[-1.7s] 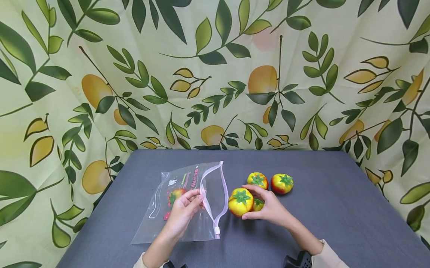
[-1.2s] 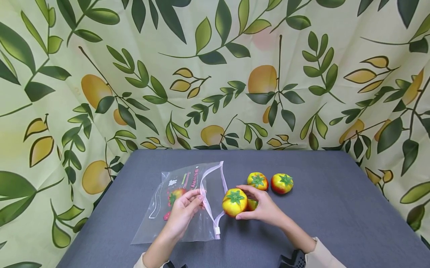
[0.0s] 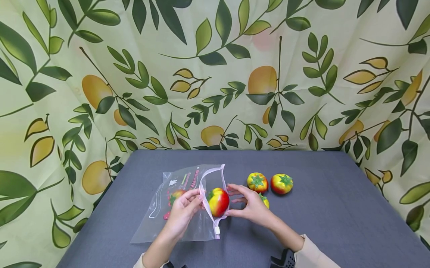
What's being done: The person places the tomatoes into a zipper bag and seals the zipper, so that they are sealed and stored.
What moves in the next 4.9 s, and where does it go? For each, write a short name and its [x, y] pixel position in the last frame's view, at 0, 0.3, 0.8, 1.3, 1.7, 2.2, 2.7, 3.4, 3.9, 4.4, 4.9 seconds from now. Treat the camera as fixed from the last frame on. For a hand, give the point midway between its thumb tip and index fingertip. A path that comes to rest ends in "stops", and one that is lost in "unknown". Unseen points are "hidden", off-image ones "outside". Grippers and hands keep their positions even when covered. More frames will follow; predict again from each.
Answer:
red and yellow tomato: [218, 203] [174, 200] stops
right hand: [229, 201] [231, 203] [239, 206] [246, 206] [252, 205] [258, 201] [265, 200] [266, 201] [265, 204] [263, 206] [262, 207]

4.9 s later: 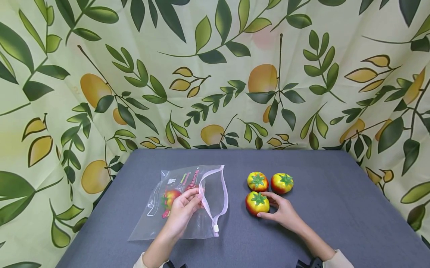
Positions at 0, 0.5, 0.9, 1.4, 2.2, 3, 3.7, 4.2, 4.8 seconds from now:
red and yellow tomato: [257, 204] [257, 204] [257, 205] [256, 204] [255, 202] [251, 200] [246, 200] [241, 202] [235, 203]
right hand: [262, 206] [260, 207] [260, 207] [260, 206] [259, 204] [255, 202] [249, 204] [245, 205] [239, 206]

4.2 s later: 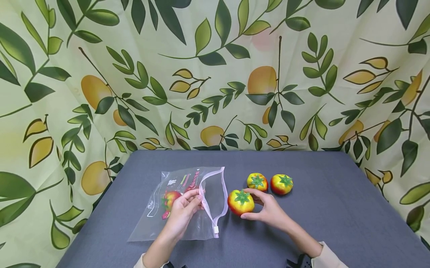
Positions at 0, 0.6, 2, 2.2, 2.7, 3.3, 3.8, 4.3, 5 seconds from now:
red and yellow tomato: [173, 200] [173, 200] [191, 201] [190, 201] [191, 200] [192, 198] [191, 194] stops
red and yellow tomato: [241, 203] [234, 203] [215, 201] [208, 199] [207, 199] [207, 197] [206, 194] stops
left hand: [205, 197] [204, 197] [201, 194] [200, 194] [200, 194] [199, 193] [190, 188] [188, 187] [186, 185]
right hand: [244, 205] [239, 207] [229, 201] [230, 202] [232, 210] [230, 205] [233, 201] [243, 199] [262, 191]

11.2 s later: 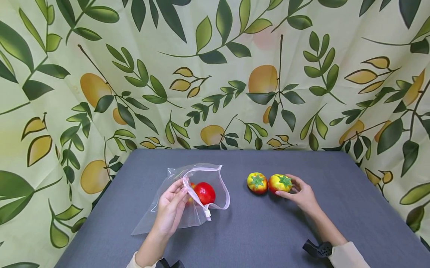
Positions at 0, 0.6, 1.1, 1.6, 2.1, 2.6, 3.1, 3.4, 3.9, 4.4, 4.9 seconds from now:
red and yellow tomato: [280, 185] [277, 185] [272, 186] [268, 187] [263, 189] [259, 191] [256, 193] [253, 194] [249, 195] [244, 196] [240, 197]
right hand: [285, 185] [282, 184] [278, 185] [273, 186] [268, 189] [264, 191] [261, 193] [258, 195] [253, 195] [249, 196] [244, 196]

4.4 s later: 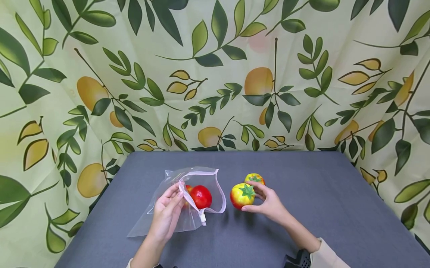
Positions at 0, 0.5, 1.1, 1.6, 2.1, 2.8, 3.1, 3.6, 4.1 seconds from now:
red and yellow tomato: [242, 197] [238, 197] [233, 198] [227, 199] [224, 197] [216, 195] [213, 193] [209, 189] [207, 184]
right hand: [246, 196] [241, 197] [236, 198] [231, 198] [227, 197] [219, 196] [216, 194] stops

